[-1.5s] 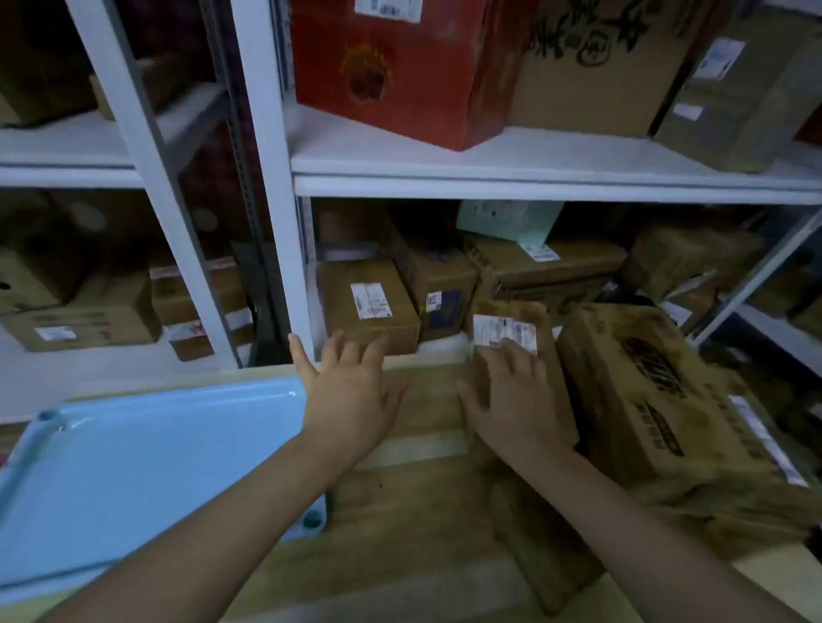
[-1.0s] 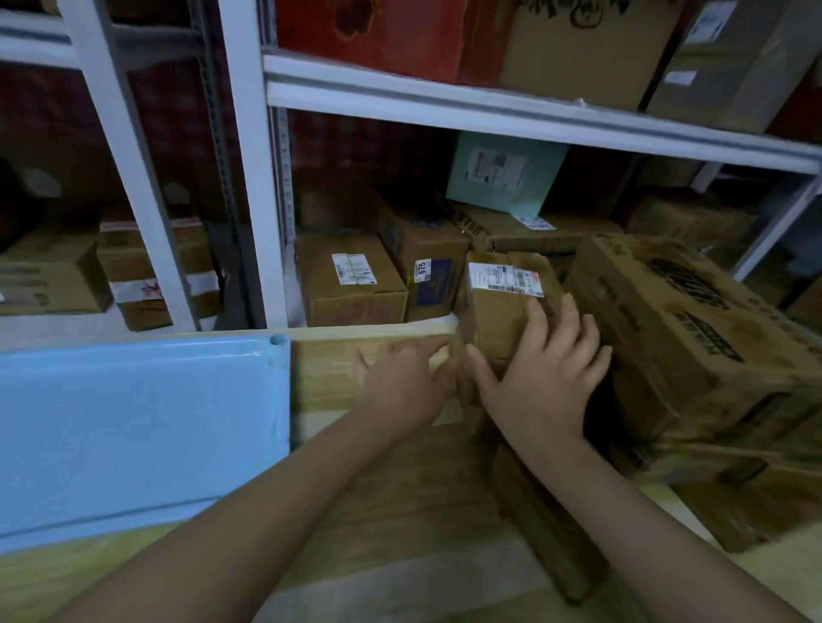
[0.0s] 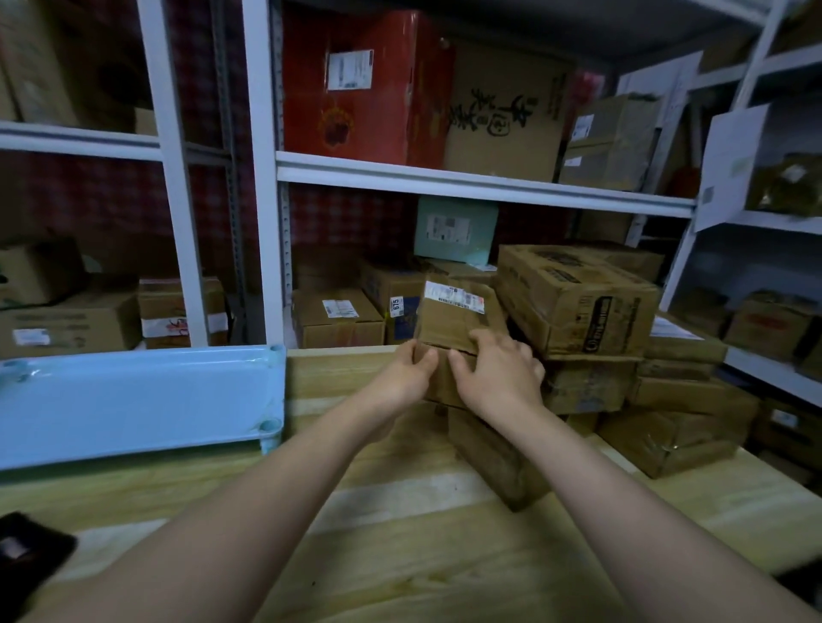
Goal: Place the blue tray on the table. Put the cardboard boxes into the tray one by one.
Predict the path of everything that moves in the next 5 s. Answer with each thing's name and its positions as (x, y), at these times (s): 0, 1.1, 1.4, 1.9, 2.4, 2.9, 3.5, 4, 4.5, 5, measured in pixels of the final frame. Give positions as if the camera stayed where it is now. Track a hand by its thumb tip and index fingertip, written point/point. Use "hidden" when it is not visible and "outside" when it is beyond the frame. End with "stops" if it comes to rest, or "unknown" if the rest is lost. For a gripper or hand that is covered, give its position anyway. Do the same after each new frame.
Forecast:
blue plastic tray: (122, 402) (119, 405) (210, 400) (258, 411) (246, 411) (246, 411) (246, 411) (246, 411) (246, 411) (238, 395)
long plain cardboard box with shipping label: (457, 334) (466, 347) (466, 347) (466, 347) (464, 342) (450, 340) (404, 299) (401, 301) (409, 337) (385, 330)
left hand: (434, 346)/(420, 336) (225, 445)/(241, 430) (290, 430)/(315, 412) (287, 446)/(306, 431) (423, 349)/(408, 331) (406, 335)/(409, 330) (376, 347)/(357, 336) (341, 364)/(334, 331) (309, 440)/(308, 420) (256, 428)/(292, 419)
right hand: (451, 345)/(474, 330) (272, 447)/(283, 425) (348, 423)/(365, 412) (402, 426)/(412, 413) (493, 344)/(529, 332) (486, 333)/(507, 332) (451, 360)/(467, 340) (434, 352)/(436, 363) (433, 376)/(424, 391) (405, 364)/(396, 376)

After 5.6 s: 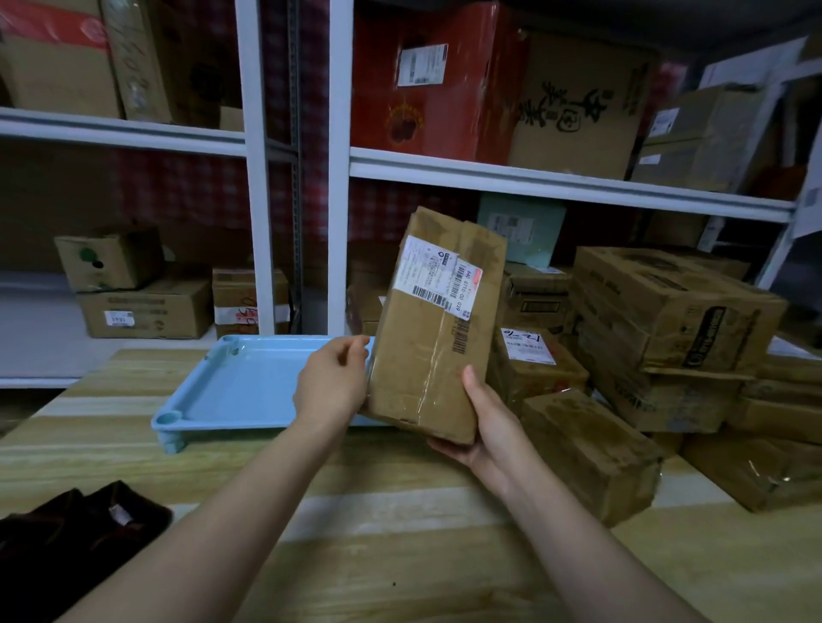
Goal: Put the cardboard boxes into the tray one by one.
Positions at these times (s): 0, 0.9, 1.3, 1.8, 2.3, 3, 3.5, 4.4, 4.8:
long plain cardboard box with shipping label: (434, 326) (470, 313) (446, 278) (462, 275) (463, 322) (454, 334) (466, 308) stops
left hand: (355, 335)/(368, 333) (419, 303)/(415, 288) (387, 258)/(385, 251) (364, 262)/(398, 277) (392, 305)/(391, 295) (395, 321)/(389, 299) (427, 307)/(422, 312) (408, 329)/(395, 307) (382, 297)/(395, 310)
right hand: (461, 367)/(453, 370) (542, 338)/(504, 351) (523, 326)/(548, 331) (499, 320)/(489, 324) (503, 328)/(496, 322) (521, 346)/(497, 340) (511, 339)/(491, 333) (484, 356)/(483, 347) (513, 337)/(497, 333)

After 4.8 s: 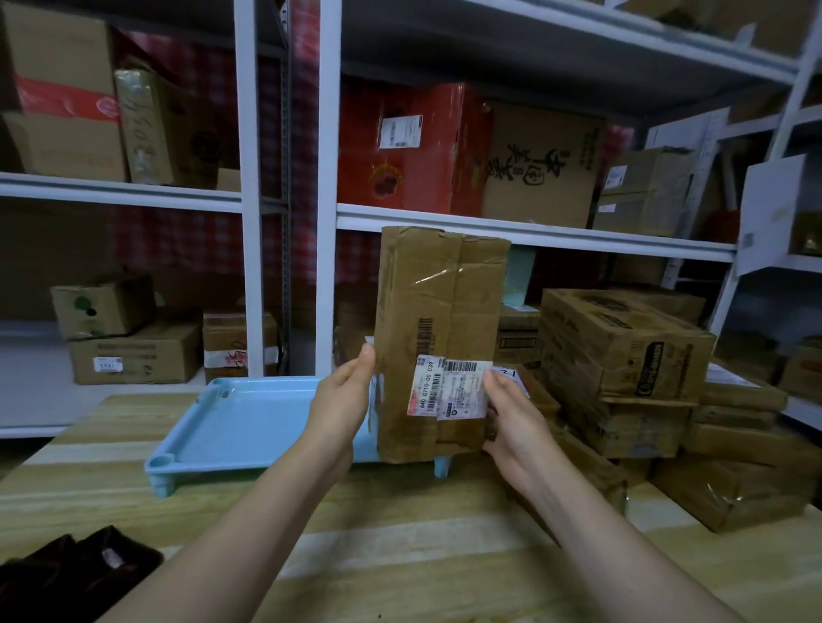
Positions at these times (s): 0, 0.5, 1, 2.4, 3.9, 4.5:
blue plastic tray: (289, 421) (289, 421) (289, 421) (289, 421) (289, 421) (360, 411)
long plain cardboard box with shipping label: (437, 344) (422, 329) (438, 341) (423, 342) (362, 390) (283, 388)
left hand: (365, 341)/(377, 352) (349, 331)/(378, 337) (368, 327)/(385, 345) (415, 361)/(388, 365) (269, 396)/(277, 399) (170, 467)/(159, 439)
right hand: (482, 373)/(469, 370) (479, 373)/(473, 345) (497, 354)/(468, 370) (450, 388)/(448, 351) (383, 395)/(383, 397) (296, 385)/(291, 393)

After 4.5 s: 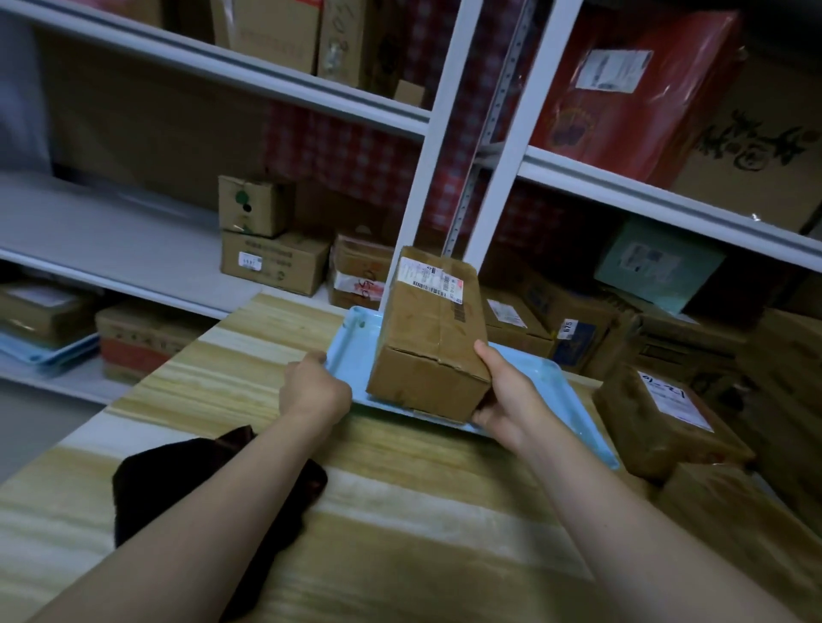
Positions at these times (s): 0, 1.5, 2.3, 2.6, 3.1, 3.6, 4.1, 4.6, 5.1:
blue plastic tray: (533, 392) (448, 379) stops
long plain cardboard box with shipping label: (430, 337) (357, 328) stops
cardboard box with black printed logo: (786, 372) (786, 372) (761, 358) (662, 325) (592, 337) (614, 349) (598, 358) (576, 345) (563, 325)
left hand: (333, 388)/(320, 355) (722, 418)/(681, 373) outside (787, 346)/(741, 375) (656, 382)/(632, 350) (625, 391)/(614, 371) (671, 383)/(626, 358) (769, 391)/(640, 328) (668, 360)/(648, 346)
right hand: (471, 344)/(463, 351) outside/(806, 423) outside outside (776, 411)/(702, 417) (745, 423)/(702, 424) (737, 422)/(702, 426) (729, 414)/(674, 411) (709, 418)/(696, 408)

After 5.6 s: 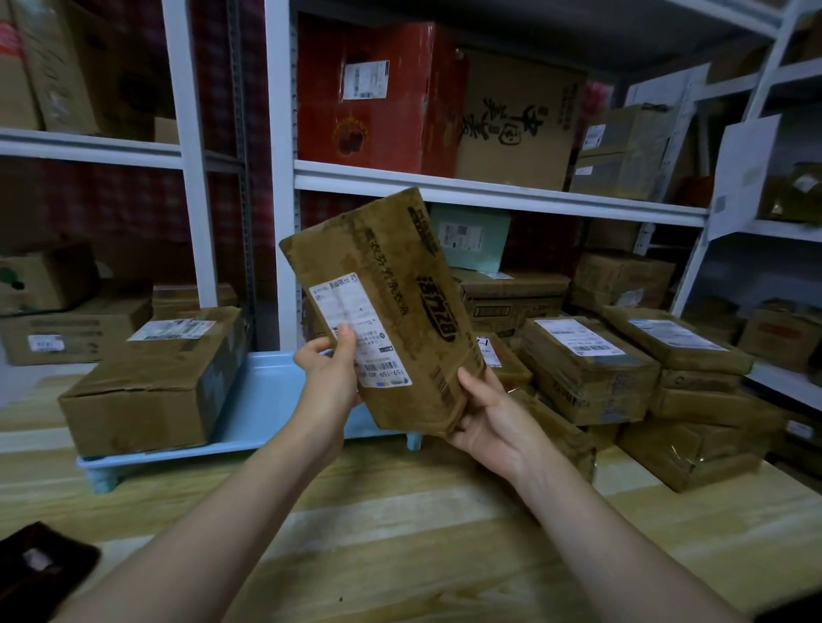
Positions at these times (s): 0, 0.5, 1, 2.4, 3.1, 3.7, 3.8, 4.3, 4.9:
cardboard box with black printed logo: (385, 312) (381, 307) (378, 310) (408, 362) (414, 332) (426, 324) (428, 317) (440, 353) (424, 352)
left hand: (346, 323)/(340, 337) (325, 316)/(355, 325) (308, 306)/(314, 313) (319, 331)/(348, 355) (357, 332)/(369, 356) (371, 334)/(372, 311) (368, 336)/(371, 310) (380, 314)/(400, 329) (335, 304)/(391, 321)
right hand: (450, 375)/(453, 353) (448, 372)/(460, 352) (459, 380)/(468, 367) (470, 355)/(448, 349) (461, 347)/(441, 337) (465, 345)/(455, 326) (461, 356)/(457, 331) (477, 348)/(465, 332) (479, 365)/(488, 355)

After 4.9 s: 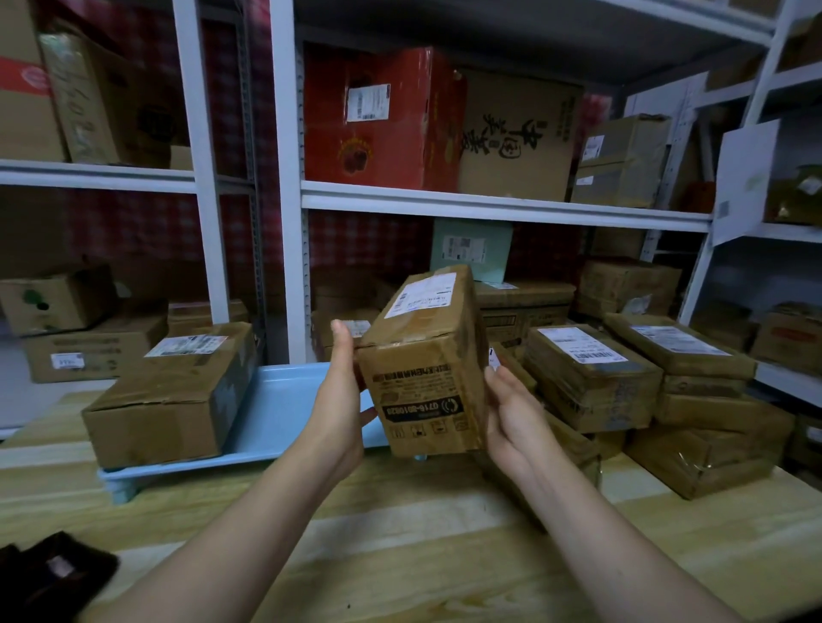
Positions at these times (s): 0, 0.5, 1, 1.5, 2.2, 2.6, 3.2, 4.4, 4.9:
long plain cardboard box with shipping label: (173, 394) (173, 394) (173, 394) (173, 394) (148, 394) (139, 396) (138, 396) (244, 404) (244, 404)
cardboard box with black printed logo: (426, 362) (430, 353) (420, 342) (383, 363) (267, 382) (255, 382) (257, 385) (294, 392) (294, 392)
small stained cardboard box: (575, 456) (575, 456) (575, 456) (575, 456) (575, 456) (575, 456) (575, 456) (507, 455) (481, 411)
left hand: (339, 318)/(393, 333) (372, 372)/(386, 354) (383, 370)/(375, 364) (303, 389)/(305, 399) (175, 449)/(89, 444) (168, 456)/(85, 441) (176, 452)/(84, 445) (507, 498)/(489, 450) (469, 475)/(464, 418)
right hand: (481, 374)/(490, 365) (484, 366)/(472, 357) (469, 366)/(456, 359) (426, 378)/(421, 382) (322, 365)/(319, 381) (312, 367)/(306, 385) (318, 365)/(304, 387) (571, 435)/(580, 454) (538, 450)/(538, 430)

